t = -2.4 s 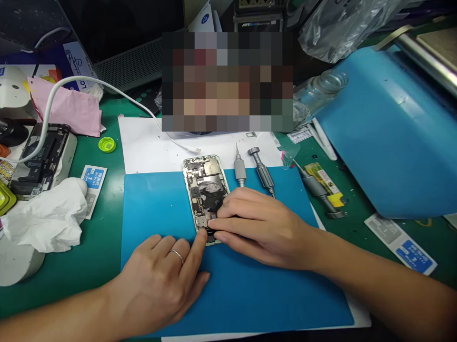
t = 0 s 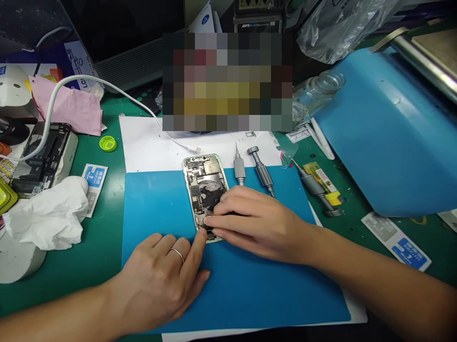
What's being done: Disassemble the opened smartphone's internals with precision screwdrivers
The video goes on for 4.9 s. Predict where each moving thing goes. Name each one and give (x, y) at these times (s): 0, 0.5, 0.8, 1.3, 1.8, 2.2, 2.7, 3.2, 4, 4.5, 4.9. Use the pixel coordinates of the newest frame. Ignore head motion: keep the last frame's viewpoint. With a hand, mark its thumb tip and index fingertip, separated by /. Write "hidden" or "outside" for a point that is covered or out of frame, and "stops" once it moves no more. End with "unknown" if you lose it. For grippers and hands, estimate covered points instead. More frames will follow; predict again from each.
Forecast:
left hand: (207, 268)/(207, 233) (207, 270)/(207, 234) (207, 269)/(208, 234) (207, 269)/(208, 232) (207, 268)/(208, 230) (207, 269)/(207, 231) (207, 269)/(207, 232) (207, 270)/(209, 235) (209, 275)/(211, 248) (205, 264)/(208, 248) (205, 259)/(207, 254)
right hand: (214, 228)/(204, 224) (212, 228)/(203, 225) (213, 230)/(204, 227) (217, 231)/(209, 231) (217, 235)/(209, 232) (219, 237)/(210, 232) (217, 238)/(204, 230) (217, 238)/(206, 232) (199, 229)/(200, 230) (209, 232)/(209, 237) (211, 256)/(211, 261)

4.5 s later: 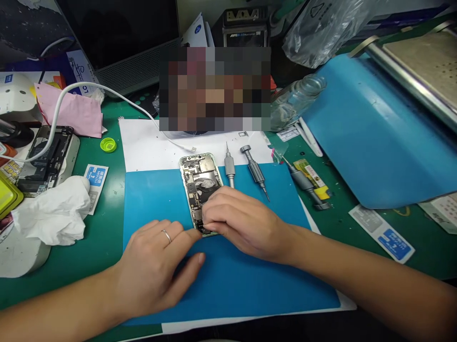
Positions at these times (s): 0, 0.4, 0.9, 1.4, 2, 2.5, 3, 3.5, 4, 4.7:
left hand: (200, 254)/(204, 240) (200, 249)/(202, 245) (200, 252)/(198, 251) (197, 251)/(199, 255) (196, 249)/(195, 259) (196, 248)/(198, 253) (193, 244)/(200, 247) (195, 247)/(198, 217) (197, 256)/(204, 225) (199, 256)/(202, 222)
right hand: (204, 224)/(204, 229) (206, 247)/(206, 252) (205, 257)/(209, 257) (206, 256)/(205, 257) (204, 258)/(205, 257) (208, 264)/(204, 255) (206, 244)/(204, 243) (207, 218)/(205, 218) (206, 222)/(204, 219) (206, 222)/(204, 221)

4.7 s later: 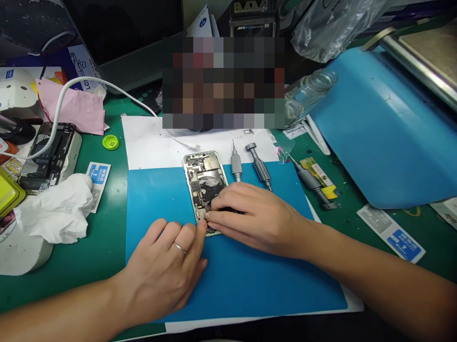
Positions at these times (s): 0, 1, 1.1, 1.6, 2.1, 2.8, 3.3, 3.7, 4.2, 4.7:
left hand: (203, 256)/(207, 221) (202, 254)/(208, 221) (202, 254)/(208, 222) (201, 255)/(208, 221) (201, 255)/(209, 221) (201, 254)/(209, 229) (202, 255)/(207, 233) (204, 256)/(208, 228) (202, 255)/(207, 219) (203, 255)/(208, 219)

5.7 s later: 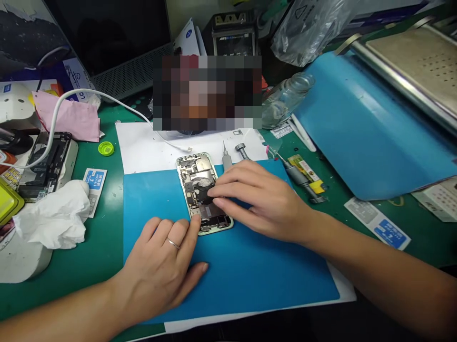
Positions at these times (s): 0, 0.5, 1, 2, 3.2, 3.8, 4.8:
dark ribbed precision screwdriver: (243, 154) (243, 154) (243, 154) (282, 178) (237, 168) (236, 161) (241, 166)
left hand: (204, 260)/(201, 217) (204, 261)/(211, 229) (208, 268)/(207, 236) (206, 267)/(202, 233) stops
right hand: (217, 198)/(210, 199) (279, 200)/(263, 190) (271, 209)/(261, 190) (276, 198)/(270, 172) (246, 170)/(226, 166) (233, 191)/(222, 187) (249, 196)/(241, 186)

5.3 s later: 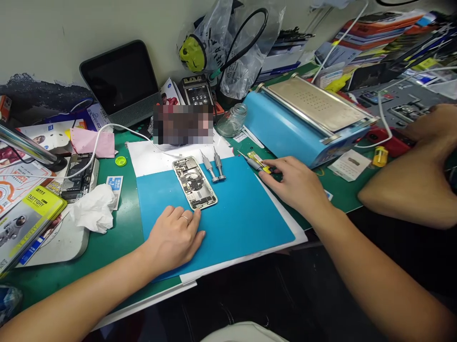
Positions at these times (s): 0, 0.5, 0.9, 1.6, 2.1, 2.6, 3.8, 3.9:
gray precision screwdriver: (255, 165) (255, 166) (281, 165) (262, 178) (192, 176) (192, 175) (209, 175) (209, 175)
left hand: (206, 231)/(200, 212) (206, 232)/(200, 211) (206, 232)/(200, 212) (206, 232)/(201, 212) (206, 232)/(200, 212) (205, 228)/(201, 216) (207, 227)/(194, 239) (209, 233)/(195, 243)
right hand: (259, 172)/(258, 163) (259, 174)/(263, 172) (289, 166)/(289, 162) (248, 184)/(255, 156) (185, 186)/(186, 175) (185, 185)/(183, 178) (206, 187)/(202, 177) (203, 185)/(206, 182)

